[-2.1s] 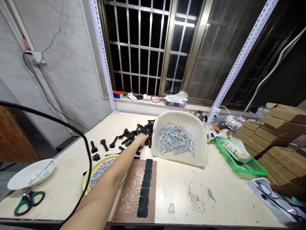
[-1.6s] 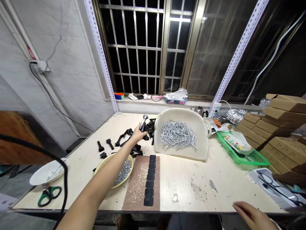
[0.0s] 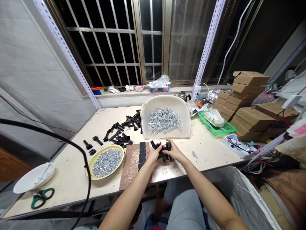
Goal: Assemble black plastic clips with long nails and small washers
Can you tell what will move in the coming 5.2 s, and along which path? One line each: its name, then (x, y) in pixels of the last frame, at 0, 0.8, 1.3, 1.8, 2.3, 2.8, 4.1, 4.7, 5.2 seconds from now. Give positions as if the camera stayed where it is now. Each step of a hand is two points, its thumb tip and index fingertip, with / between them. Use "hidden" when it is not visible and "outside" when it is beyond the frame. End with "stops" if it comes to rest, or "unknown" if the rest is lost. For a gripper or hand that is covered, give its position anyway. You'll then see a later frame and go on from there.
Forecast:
bunch of black plastic clips: (164, 150) (165, 156) (164, 146) (170, 154) (166, 153) (162, 152) (170, 161) (167, 162) (163, 163)
left hand: (163, 144)/(163, 144) (171, 167)/(172, 162) (164, 142)/(161, 137) (171, 156)/(167, 150) (169, 151)/(166, 147) (168, 153)/(165, 149) (173, 167)/(169, 155) (171, 167)/(167, 154) (171, 166)/(167, 157)
right hand: (164, 151)/(166, 139) (166, 151)/(163, 150) (163, 151)/(168, 139) (169, 156)/(172, 144) (168, 156)/(169, 152) (165, 160)/(164, 150) (173, 165)/(176, 148) (172, 160)/(173, 147) (167, 159)/(162, 152)

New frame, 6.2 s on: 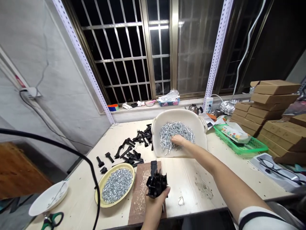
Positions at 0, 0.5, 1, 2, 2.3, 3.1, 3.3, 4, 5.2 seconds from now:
bunch of black plastic clips: (157, 184) (157, 190) (152, 189) (177, 213) (169, 212) (177, 210) (176, 212) (186, 213) (173, 201)
handful of long silver nails: (173, 141) (180, 169) (184, 175) stops
left hand: (169, 187)/(165, 184) (169, 196)/(165, 189) (164, 192)/(159, 184) (180, 217)/(176, 202) (177, 214)/(170, 201) (181, 217)/(177, 202) (180, 216)/(177, 203) (186, 225)/(185, 212) (181, 206)/(175, 193)
right hand: (171, 143)/(171, 142) (187, 163)/(185, 164) (182, 182)/(181, 182) (189, 198)/(187, 198) (174, 177)/(172, 176) (176, 177)/(174, 172) (175, 168)/(175, 167) (179, 205)/(180, 204) (179, 200)/(178, 201)

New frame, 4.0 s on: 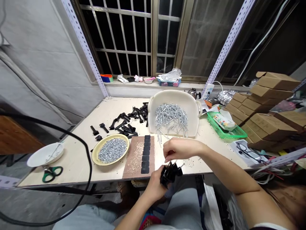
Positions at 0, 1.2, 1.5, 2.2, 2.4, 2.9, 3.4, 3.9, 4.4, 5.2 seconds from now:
bunch of black plastic clips: (170, 174) (161, 165) (161, 165) (158, 163) (160, 158) (161, 162) (159, 148) (156, 149) (156, 142) (159, 145)
left hand: (169, 181)/(170, 173) (167, 168)/(164, 159) (167, 168)/(164, 158) (165, 167)/(161, 159) (165, 162)/(162, 155) (167, 160)/(165, 154) (168, 153)/(164, 146) (168, 154)/(167, 147) (166, 149)/(165, 141) (162, 149)/(161, 145)
right hand: (167, 166)/(168, 166) (168, 163)/(167, 164) (166, 167)/(165, 161) (168, 135)/(167, 136) (171, 132)/(171, 133) (164, 162)/(165, 164) (176, 131)/(172, 128) (172, 135)/(166, 133) (174, 137)/(166, 134) (169, 148)/(165, 143)

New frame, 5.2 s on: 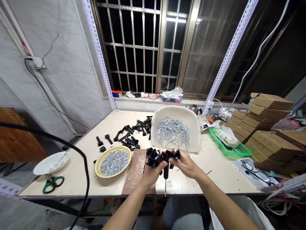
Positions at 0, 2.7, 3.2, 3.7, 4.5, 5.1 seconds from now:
bunch of black plastic clips: (162, 158) (170, 160) (171, 158) (171, 157) (168, 158) (168, 158)
single black plastic clip with nail: hidden hidden (191, 151) (190, 147) (180, 153) (174, 156)
left hand: (164, 162)/(163, 159) (172, 158)/(169, 157) (172, 159)/(170, 156) (170, 159)/(167, 156) (178, 162)/(179, 158) (173, 165)/(173, 163)
right hand: (171, 161)/(167, 157) (171, 155)/(172, 157) (185, 148)/(182, 150) (185, 147)/(180, 146) (176, 155)/(170, 147) (178, 151)/(178, 148)

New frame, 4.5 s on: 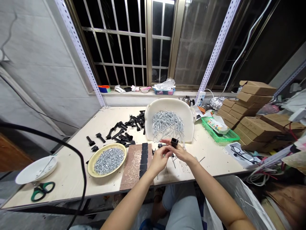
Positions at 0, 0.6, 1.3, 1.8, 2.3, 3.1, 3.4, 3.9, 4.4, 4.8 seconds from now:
single black plastic clip with nail: (174, 144) (169, 148) (168, 151) (167, 153) (158, 166) (166, 166) (165, 156) (155, 161) stops
small silver washer: hidden hidden hidden hidden hidden hidden (127, 154) (141, 158) (144, 161) (145, 162)
left hand: (173, 153)/(174, 149) (168, 156)/(169, 154) (168, 160)/(168, 159) (168, 162)/(168, 161) (162, 164)/(165, 162) (107, 158)/(108, 157) (126, 154)/(122, 151) (142, 159)/(138, 154) (144, 162)/(139, 155) (145, 163)/(139, 153)
right hand: (171, 146)/(164, 139) (172, 142)/(173, 139) (171, 145)/(170, 145) (171, 147)/(168, 145) (161, 166)/(149, 162) (162, 153)/(162, 155) (162, 154)/(160, 151) (148, 160)/(151, 162) (149, 162)/(152, 164) (150, 163)/(152, 163)

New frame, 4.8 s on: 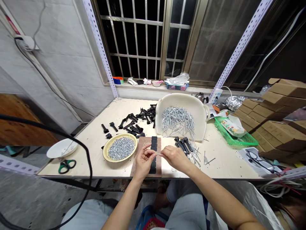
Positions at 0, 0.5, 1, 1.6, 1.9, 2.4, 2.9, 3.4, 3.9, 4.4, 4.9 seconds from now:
single black plastic clip with nail: (167, 156) (167, 156) (168, 157) (168, 157) (167, 149) (163, 149) (161, 149) (161, 155) (261, 229) hidden hidden
small silver washer: (156, 154) (156, 154) (156, 155) (156, 155) (155, 146) (153, 148) (151, 148) (151, 155) hidden hidden hidden
left hand: (156, 154)/(151, 145) (155, 155)/(149, 145) (155, 157)/(151, 145) (153, 157)/(150, 147) (152, 156)/(145, 143) (139, 153)/(135, 147) (131, 153)/(130, 151) (124, 148)/(124, 146) (122, 145)/(122, 147) (120, 143)/(118, 145) (142, 146)/(137, 143)
right hand: (160, 155)/(163, 156) (161, 156)/(163, 156) (163, 156)/(164, 157) (163, 161)/(162, 158) (163, 147)/(161, 148) (160, 152)/(159, 154) (159, 150)/(158, 153) (158, 154)/(158, 156) (232, 197)/(232, 196) (191, 149)/(189, 152) (190, 151)/(190, 153)

